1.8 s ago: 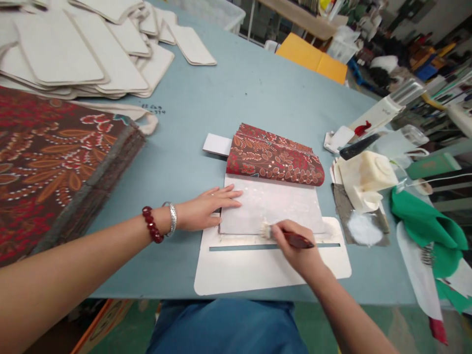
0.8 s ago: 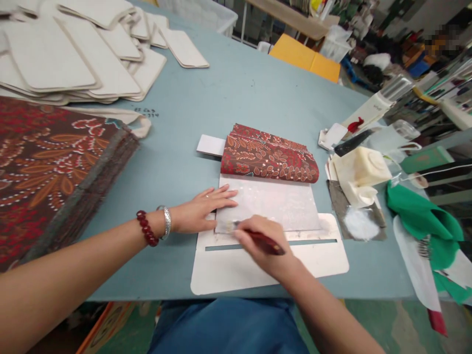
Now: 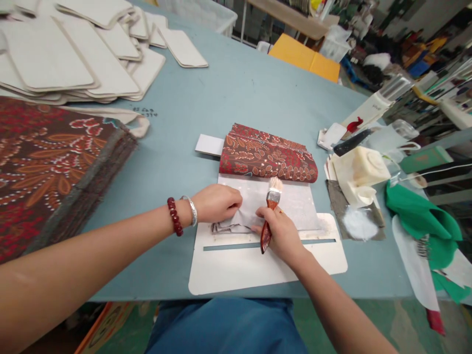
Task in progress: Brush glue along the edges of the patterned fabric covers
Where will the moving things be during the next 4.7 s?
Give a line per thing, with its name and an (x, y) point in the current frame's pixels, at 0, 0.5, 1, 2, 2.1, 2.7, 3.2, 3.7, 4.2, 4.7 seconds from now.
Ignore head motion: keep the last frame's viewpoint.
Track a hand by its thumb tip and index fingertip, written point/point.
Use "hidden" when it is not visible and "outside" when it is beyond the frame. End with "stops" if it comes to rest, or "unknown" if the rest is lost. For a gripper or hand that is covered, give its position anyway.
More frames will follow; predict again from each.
red-handled glue brush: (269, 213) (262, 209) (269, 208) (261, 230) (260, 233) (304, 227) (339, 224) (350, 228) (269, 212) (321, 212)
patterned fabric cover: (257, 200) (254, 199) (256, 197) (267, 161) stops
left hand: (236, 208)/(234, 212) (237, 207)/(237, 210) (230, 211)/(236, 209) (217, 214)/(236, 206) (211, 218)/(236, 207) (211, 221)/(236, 205) (211, 221)/(236, 205) (217, 220)/(237, 208) (236, 207)/(235, 210) (224, 192)/(225, 196)
right hand: (255, 224)/(256, 216) (247, 227)/(251, 214) (260, 212)/(256, 209) unknown

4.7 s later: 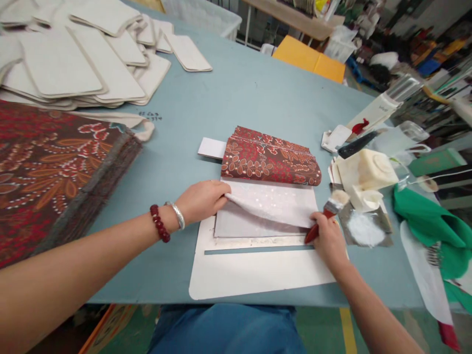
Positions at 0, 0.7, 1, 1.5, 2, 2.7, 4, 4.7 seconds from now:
red-handled glue brush: (324, 216) (247, 236) (325, 236) (284, 236) (272, 234) (327, 231) (427, 222) (404, 208)
patterned fabric cover: (269, 203) (269, 165) (269, 165) (269, 165) (269, 165) (269, 165) hidden hidden
patterned fabric cover: (247, 227) (247, 227) (247, 227) (247, 227) (247, 227) (247, 227) (271, 161) (270, 163)
left hand: (226, 196)/(227, 199) (211, 223)/(235, 213) (209, 221)/(235, 211) (208, 223)/(236, 212) (209, 225)/(235, 212) (211, 223)/(235, 212) (235, 137)/(233, 139) (205, 176)/(215, 179)
right hand: (316, 229)/(308, 219) (238, 229)/(236, 237) (308, 228)/(307, 235) (272, 231)/(272, 242) (263, 229)/(266, 241) (311, 224)/(308, 232) (417, 210)/(405, 212) (388, 210)/(390, 207)

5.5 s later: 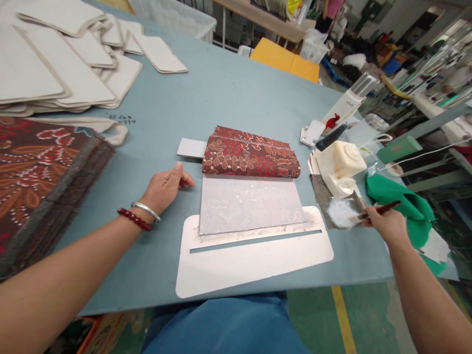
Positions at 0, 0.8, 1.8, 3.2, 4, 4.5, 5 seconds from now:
red-handled glue brush: (375, 212) (299, 228) (219, 247) (299, 204) (225, 234) (226, 240) (280, 223)
patterned fabric cover: (251, 202) (251, 202) (251, 202) (252, 192) (249, 162) stops
left hand: (186, 168)/(193, 185) (199, 219)/(221, 208) (201, 221)/(220, 208) (221, 181)/(215, 188) (195, 222)/(221, 211) stops
right hand: (360, 209)/(363, 215) (288, 221)/(290, 232) (218, 239)/(220, 248) (289, 213)/(287, 210) (218, 231)/(221, 239) (219, 232)/(225, 241) (265, 219)/(268, 231)

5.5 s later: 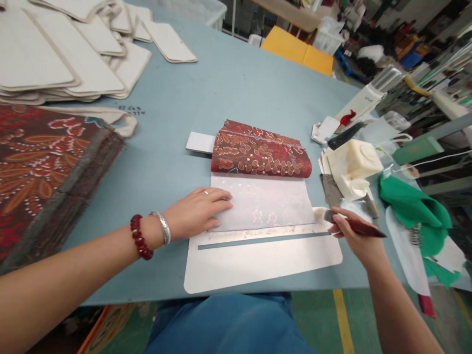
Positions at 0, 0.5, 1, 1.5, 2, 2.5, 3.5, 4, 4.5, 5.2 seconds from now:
red-handled glue brush: (349, 223) (259, 209) (353, 224) (229, 230) (282, 223) (329, 217) (263, 210) (344, 214) (322, 217) (280, 222)
patterned fabric cover: (260, 200) (249, 198) (261, 154) (259, 157) (259, 157) (259, 157) (259, 157) hidden hidden hidden
patterned fabric cover: hidden hidden (258, 198) (258, 198) (258, 198) (258, 198) (251, 197) (267, 170) (260, 158) (260, 158)
left hand: (219, 218)/(231, 210) (230, 200)/(225, 204) (229, 131)/(225, 132) (207, 217)/(230, 208) (204, 218)/(230, 208) (205, 219)/(229, 208) (232, 205)/(229, 208) (241, 149)/(240, 148) (215, 208)/(229, 203) (203, 220)/(230, 206)
right hand: (332, 217)/(328, 212) (247, 222)/(247, 214) (341, 216)/(342, 207) (218, 227)/(221, 236) (268, 216)/(268, 228) (306, 213)/(309, 227) (250, 217)/(250, 212) (329, 213)/(332, 204) unknown

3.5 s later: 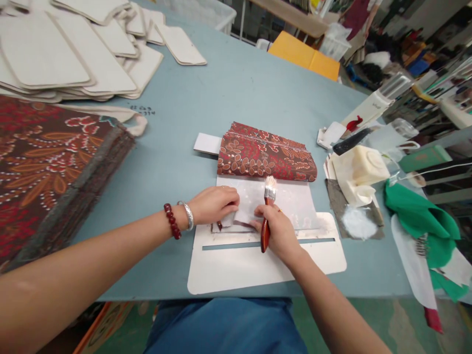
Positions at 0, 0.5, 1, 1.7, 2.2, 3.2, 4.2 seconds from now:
red-handled glue brush: (268, 213) (349, 221) (327, 223) (285, 227) (310, 227) (347, 226) (270, 211)
patterned fabric cover: (256, 201) (272, 174) (266, 162) stops
left hand: (237, 208)/(233, 211) (247, 152)/(246, 151) (220, 210)/(234, 205) (207, 222)/(234, 209) (209, 222)/(234, 209) (213, 222)/(234, 210) (238, 207)/(232, 213)
right hand: (254, 221)/(254, 215) (333, 220)/(336, 211) unknown

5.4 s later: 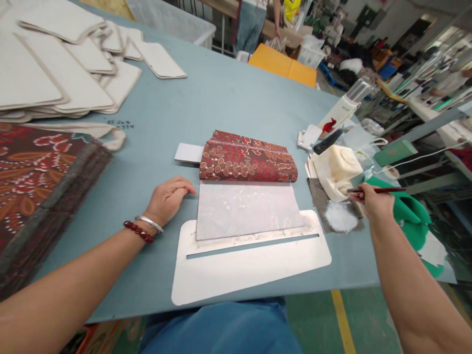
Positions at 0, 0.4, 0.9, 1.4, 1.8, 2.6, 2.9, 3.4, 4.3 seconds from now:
red-handled glue brush: (367, 192) (365, 207) (363, 215) (312, 215) (258, 237) (323, 221) (223, 243) (275, 218) (348, 221)
patterned fabric cover: (249, 207) (249, 207) (249, 207) (249, 207) (249, 207) (249, 207) (249, 207) (247, 205) (250, 160)
left hand: (188, 188)/(194, 195) (193, 185)/(197, 189) (187, 181)/(192, 194) (203, 218)/(217, 210) (194, 224)/(218, 211) (193, 226)/(218, 210) (196, 226)/(217, 210) (223, 220)/(222, 224) (214, 137)/(215, 137)
right hand: (360, 182)/(360, 189) (353, 209)/(353, 204) (362, 208)/(357, 214) (298, 209)/(293, 219) (251, 230)/(252, 242) (305, 215)/(306, 227) (217, 237)/(222, 249) (268, 221)/(263, 214) (341, 215)/(340, 205)

